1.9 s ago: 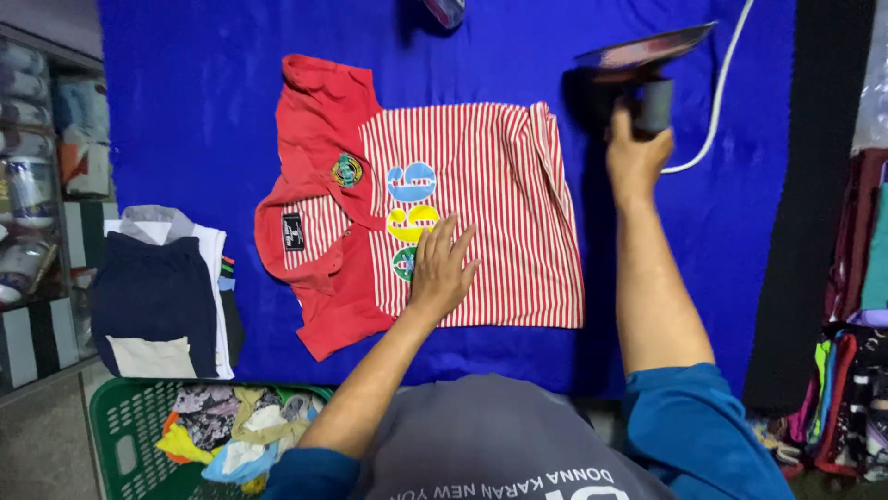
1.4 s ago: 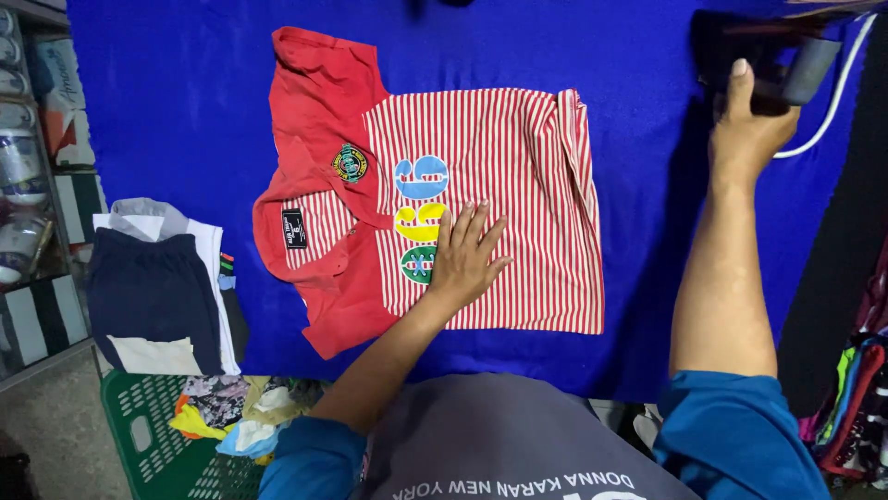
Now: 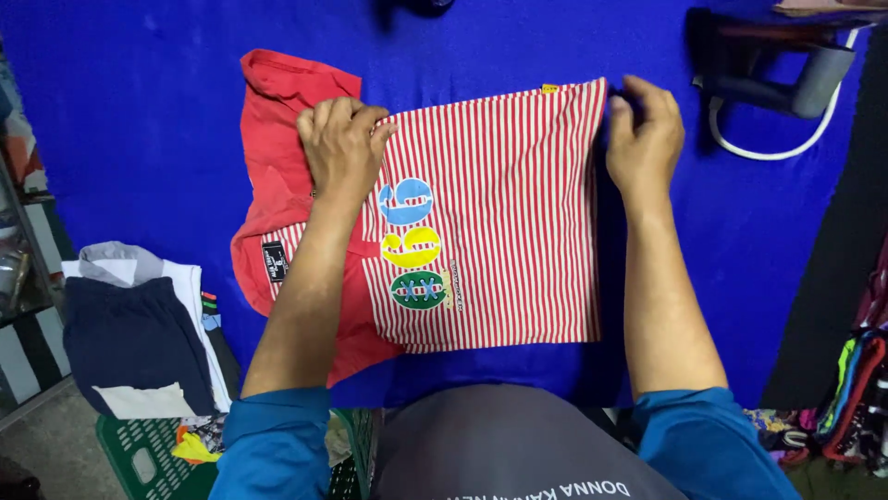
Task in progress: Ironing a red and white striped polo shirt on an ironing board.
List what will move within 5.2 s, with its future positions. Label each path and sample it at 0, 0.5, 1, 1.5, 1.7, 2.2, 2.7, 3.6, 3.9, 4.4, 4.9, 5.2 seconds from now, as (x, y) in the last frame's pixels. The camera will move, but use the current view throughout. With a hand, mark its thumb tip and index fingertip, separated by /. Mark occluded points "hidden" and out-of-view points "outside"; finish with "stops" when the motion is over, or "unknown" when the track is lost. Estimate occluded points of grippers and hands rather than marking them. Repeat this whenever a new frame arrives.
red and white striped polo shirt: (423, 226) (420, 223) (428, 217) (450, 207) (455, 194) (494, 182) (486, 177) (469, 213) (457, 210) (465, 213) (463, 227) (467, 229)
clear spray bottle with pink nozzle: (433, 4) (433, 4) (433, 4) (433, 4) (433, 4) (433, 4) (433, 4) (433, 4) outside outside stops
left hand: (393, 125)/(382, 111) (393, 122)/(377, 118) (500, 106)/(488, 77) (594, 94)/(592, 61) (606, 75)/(604, 49) (618, 12)/(615, 12) (521, 178)/(499, 131) (337, 17)/(320, 15) (318, 34)/(287, 8) (321, 213)/(310, 195) (323, 284)/(318, 275) (348, 276)/(341, 274)
right hand: (630, 101)/(638, 78) (570, 112)/(597, 92) (573, 165)/(601, 150) (578, 242)/(596, 243) (587, 259)/(600, 259) (633, 253)/(643, 264) (579, 208)/(612, 176) (401, 9)/outside outside (359, 209)/(372, 180) (406, 238)/(385, 228) (389, 241)/(376, 225)

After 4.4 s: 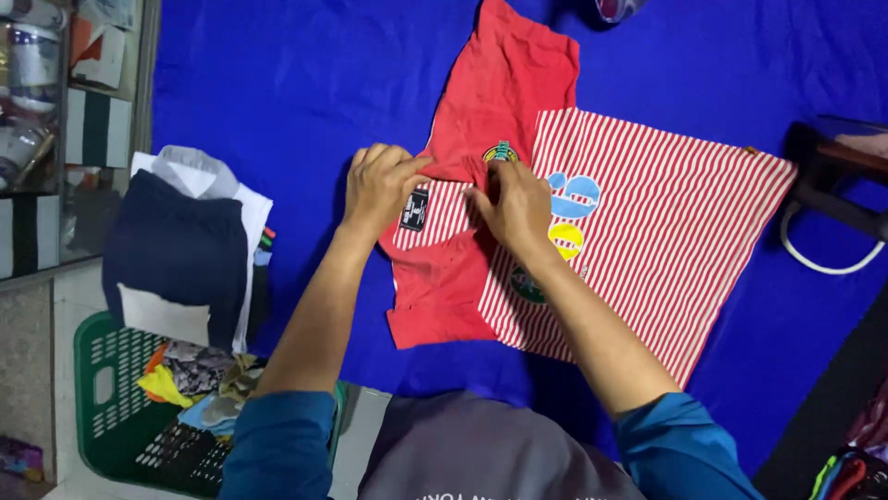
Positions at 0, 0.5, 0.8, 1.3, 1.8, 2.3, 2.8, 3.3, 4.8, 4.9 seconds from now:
red and white striped polo shirt: (572, 229) (571, 241) (573, 244) (561, 246) stops
left hand: (428, 181)/(427, 161) (407, 249)/(409, 239) (432, 250)/(425, 245) (438, 230)/(421, 228) (428, 218)/(417, 214) (433, 216)/(426, 216) (438, 218)/(434, 216) (441, 220)/(438, 220) (451, 221)/(439, 225) (450, 219)/(437, 225)
right hand: (468, 191)/(491, 168) (502, 233)/(490, 217) (484, 230)/(480, 211) (479, 189)/(486, 186) (446, 239)/(455, 220) (448, 216)/(459, 212) (453, 211)/(455, 214) (456, 217)/(453, 219) (452, 224)/(457, 219) (450, 226)/(456, 220)

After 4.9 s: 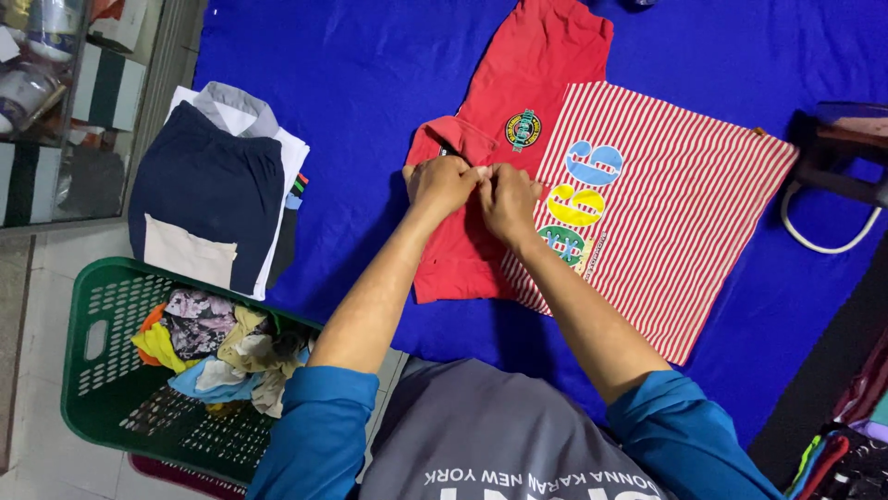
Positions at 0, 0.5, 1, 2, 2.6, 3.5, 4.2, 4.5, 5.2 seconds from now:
clear spray bottle with pink nozzle: (642, 3) (642, 3) (642, 3) (642, 3) (642, 3) (642, 3) (642, 3) (642, 3) (660, 31)
left hand: (485, 168)/(469, 178) (480, 165)/(469, 176) (480, 177)/(467, 182) (420, 125)/(408, 109) (428, 222)/(407, 228) (458, 243)/(441, 223) (572, 223)/(569, 171) (573, 217)/(560, 158) (559, 219)/(549, 162)
right hand: (481, 180)/(487, 175) (482, 174)/(487, 176) (486, 176)/(488, 175) (483, 187)/(484, 177) (472, 267)/(482, 243) (547, 289)/(566, 263) (656, 231)/(701, 204) (649, 175)/(699, 153) (647, 29)/outside

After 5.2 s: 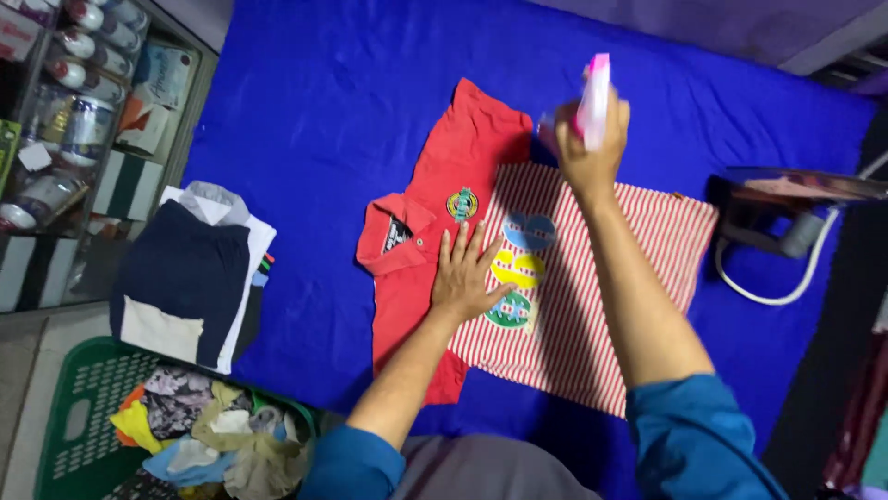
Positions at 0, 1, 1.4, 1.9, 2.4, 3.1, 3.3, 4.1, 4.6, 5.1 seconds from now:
clothes iron with white cord: (784, 208) (784, 208) (784, 208) (784, 208) (784, 208) (832, 182) (805, 225) (620, 252) (698, 264) (621, 195)
clear spray bottle with pink nozzle: (576, 122) (627, 370) (621, 295) (598, 47) (591, 48) stops
left hand: (513, 286)/(499, 234) (452, 310)/(441, 287) (505, 273)/(504, 252) (546, 200)/(538, 168) (557, 173)/(542, 132) (538, 246)/(542, 226) (525, 250)/(524, 218) (525, 251)/(516, 212) (524, 209)/(524, 178) (536, 212)/(518, 151)
right hand: (565, 121)/(586, 78) (611, 339)/(625, 338) (607, 281)/(620, 271) (583, 20)/(614, 3) (570, 52)/(656, 5) (788, 204)/(832, 211) (756, 226)/(788, 231) (582, 233)/(610, 232) (662, 246)/(693, 243) (587, 193)/(612, 183)

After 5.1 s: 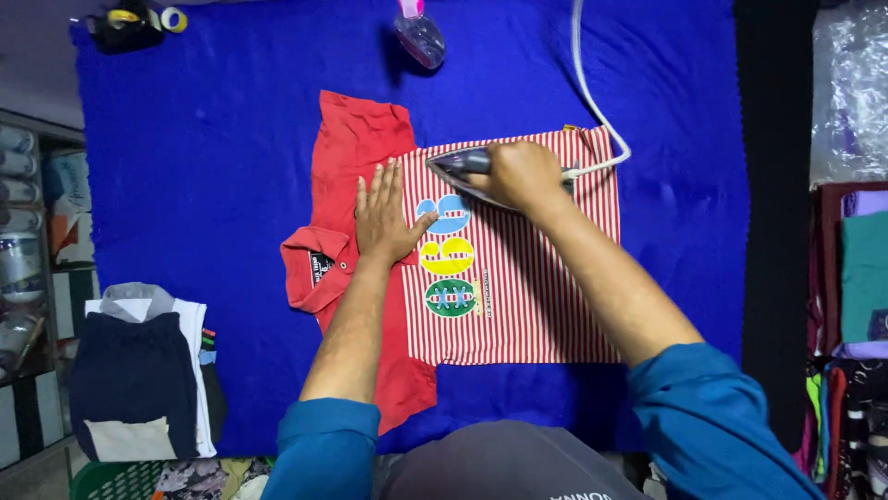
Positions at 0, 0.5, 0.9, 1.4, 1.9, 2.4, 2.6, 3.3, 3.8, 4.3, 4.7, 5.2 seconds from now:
clothes iron with white cord: (488, 174) (593, 171) (563, 211) (560, 235) (565, 212) (567, 330) (557, 365) (574, 346) (566, 260) (557, 237) (563, 257) (565, 212)
left hand: (438, 213)/(396, 162) (453, 234)/(425, 191) (463, 242)/(429, 196) (460, 242)/(426, 198) (457, 250)/(426, 210) (481, 329)/(447, 276) (480, 347)/(447, 283) (473, 352)/(466, 349) (482, 356)/(468, 351) (473, 300)/(458, 275) (477, 299)/(449, 253) (478, 303)/(449, 259)
right hand: (470, 179)/(492, 158) (575, 165)/(601, 149) (546, 222)/(566, 191) (541, 249)/(559, 221) (542, 201)/(564, 176) (540, 307)/(551, 279) (541, 354)/(556, 331) (545, 312)/(562, 288) (543, 234)/(569, 213) (533, 225)/(554, 200) (536, 247)/(559, 224) (549, 194)/(580, 173)

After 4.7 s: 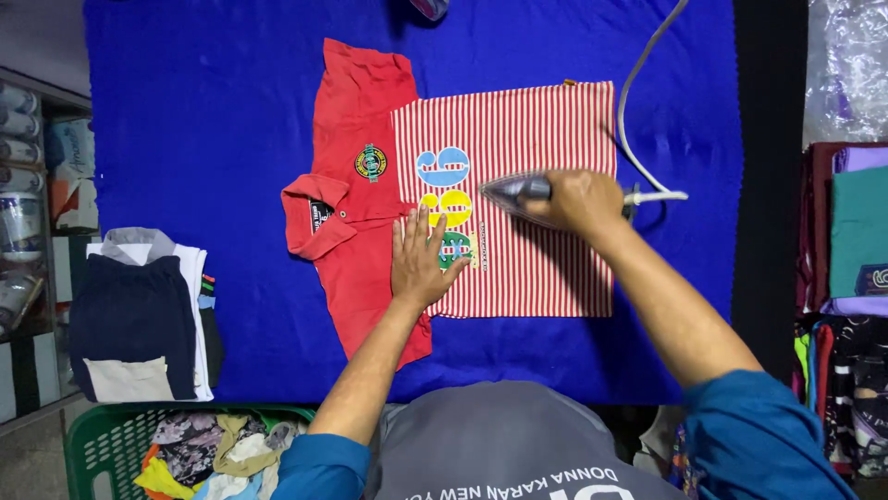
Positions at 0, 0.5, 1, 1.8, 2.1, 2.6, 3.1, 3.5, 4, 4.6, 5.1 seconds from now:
clothes iron with white cord: (544, 197) (553, 155) (544, 271) (475, 288) (399, 263) (368, 268) (379, 285) (380, 277) (378, 279) (507, 239) (475, 162)
left hand: (467, 259)/(441, 213) (468, 263)/(441, 219) (444, 294)/(412, 256) (343, 301)/(333, 305) (340, 301)/(337, 309) (340, 303)/(337, 313) (341, 303)/(338, 313) (347, 308)/(340, 318) (355, 313)/(346, 326) (357, 316)/(342, 327) (427, 234)/(413, 195)
right hand: (523, 204)/(546, 184) (537, 155)/(567, 137) (527, 282)/(550, 262) (458, 299)/(474, 271) (381, 273)/(404, 252) (349, 277)/(369, 256) (363, 294)/(381, 271) (361, 284)/(384, 263) (358, 294)/(383, 271) (485, 238)/(514, 217) (457, 157)/(485, 139)

